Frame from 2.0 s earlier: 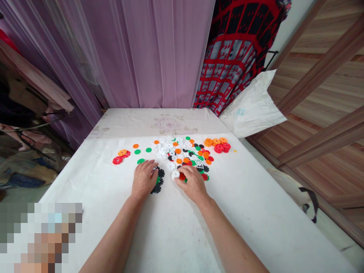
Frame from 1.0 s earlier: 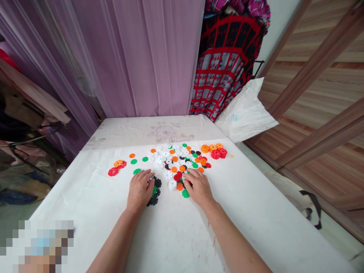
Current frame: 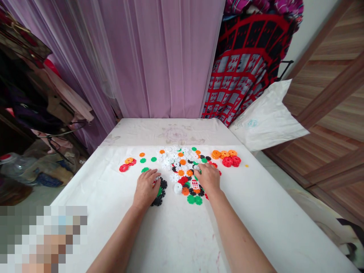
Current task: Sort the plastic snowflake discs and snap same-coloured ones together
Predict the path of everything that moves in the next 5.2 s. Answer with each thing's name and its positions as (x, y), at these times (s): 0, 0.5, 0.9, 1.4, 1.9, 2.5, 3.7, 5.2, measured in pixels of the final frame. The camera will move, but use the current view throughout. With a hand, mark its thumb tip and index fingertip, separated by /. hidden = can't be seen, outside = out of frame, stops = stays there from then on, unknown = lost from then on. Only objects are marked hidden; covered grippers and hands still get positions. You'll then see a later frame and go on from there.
stack of white snowflake discs: (178, 188) (178, 188) (178, 188) (179, 187) (179, 188) (179, 188) (229, 174) (241, 166)
right hand: (198, 169)/(198, 169) (184, 184)/(179, 182) (183, 187)/(181, 189) (184, 189)/(181, 188) (184, 190)/(177, 175) (180, 193)/(174, 173) (227, 178)/(228, 164) (239, 169)/(243, 161)

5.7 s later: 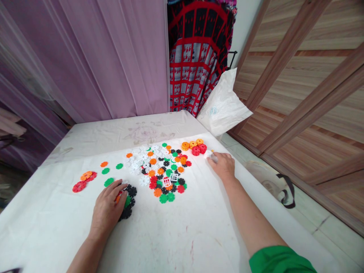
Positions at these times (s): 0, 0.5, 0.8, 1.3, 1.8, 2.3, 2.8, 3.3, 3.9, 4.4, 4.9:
right hand: (209, 158)/(212, 155) (206, 160)/(211, 158) (206, 159)/(211, 155) (205, 155)/(210, 154) (205, 155)/(209, 154) (206, 154)/(209, 155) (206, 153)/(209, 149) (207, 154)/(209, 151) (197, 160)/(196, 154) (171, 183)/(168, 178) (155, 183)/(152, 181)

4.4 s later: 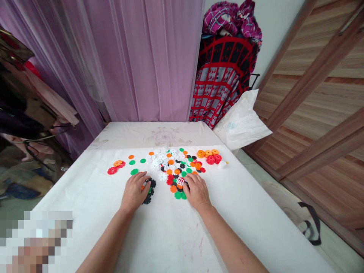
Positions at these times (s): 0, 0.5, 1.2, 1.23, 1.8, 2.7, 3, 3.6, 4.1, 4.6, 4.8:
left hand: (149, 181)/(150, 178) (151, 184)/(153, 179) (148, 181)/(149, 173) (148, 181)/(149, 173) (163, 187)/(165, 179) (175, 193)/(177, 182) (173, 191)/(175, 182) (167, 185)/(172, 182) (155, 180)/(158, 180) (145, 172)/(148, 172) (145, 172)/(148, 171)
right hand: (185, 183)/(183, 178) (171, 181)/(168, 178) (163, 175)/(157, 173) (165, 174)/(158, 171) (185, 176)/(181, 176) (178, 180)/(175, 178) (181, 179)/(178, 181) (180, 181)/(179, 180) (191, 178)/(189, 181) (175, 176)/(176, 170) (176, 175)/(176, 171)

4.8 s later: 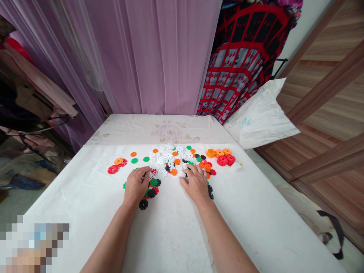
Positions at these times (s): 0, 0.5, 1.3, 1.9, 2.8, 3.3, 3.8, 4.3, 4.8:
left hand: (148, 173)/(152, 171) (142, 170)/(145, 166) (142, 169)/(146, 165) (143, 170)/(146, 166) (143, 170)/(147, 166) (138, 167)/(141, 163) (136, 167)/(138, 163) (164, 151)/(159, 143) (185, 163)/(183, 152)
right hand: (183, 177)/(183, 172) (169, 185)/(168, 178) (177, 178)/(178, 174) (180, 179)/(181, 175) (169, 186)/(168, 181) (169, 186)/(168, 180) (197, 172)/(193, 169) (206, 169)/(203, 167) (206, 168)/(202, 168)

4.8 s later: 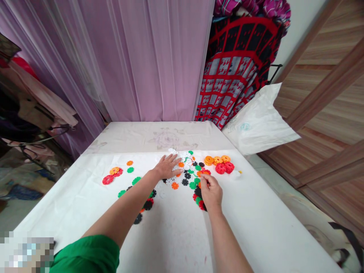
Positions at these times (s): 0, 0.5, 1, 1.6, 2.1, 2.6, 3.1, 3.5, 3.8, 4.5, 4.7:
white snowflake disc: hidden hidden hidden hidden hidden hidden (164, 194) (165, 196) (165, 203) stops
left hand: (183, 171)/(181, 159) (180, 156)/(175, 148) (184, 168)/(182, 160) (175, 160)/(174, 153) (180, 165)/(182, 164) (140, 174)/(143, 167) (121, 183)/(123, 176) (122, 184)/(124, 176) (124, 183)/(127, 176) (126, 183)/(129, 176) (128, 184)/(130, 176)
right hand: (204, 177)/(200, 177) (185, 157)/(184, 150) (183, 168)/(180, 163) (182, 169)/(180, 165) (183, 163)/(181, 158) (182, 178)/(177, 174) (165, 197)/(164, 191) (165, 200)/(166, 198) (165, 205)/(166, 203) (163, 206)/(164, 203) (162, 205)/(164, 199)

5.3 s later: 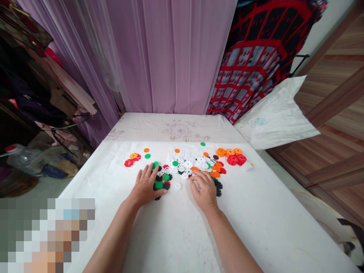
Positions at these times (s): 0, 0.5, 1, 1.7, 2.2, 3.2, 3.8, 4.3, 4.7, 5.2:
left hand: (164, 190)/(158, 167) (174, 168)/(170, 155) (148, 169)/(148, 163) (152, 170)/(153, 164) stops
right hand: (193, 179)/(189, 180) (195, 178)/(191, 178) (186, 180)/(183, 175) (189, 183)/(187, 178) (188, 185)/(189, 179) (188, 184)/(189, 182) (178, 187)/(179, 184) (177, 189)/(179, 184) (179, 191)/(179, 187) (187, 176)/(190, 170)

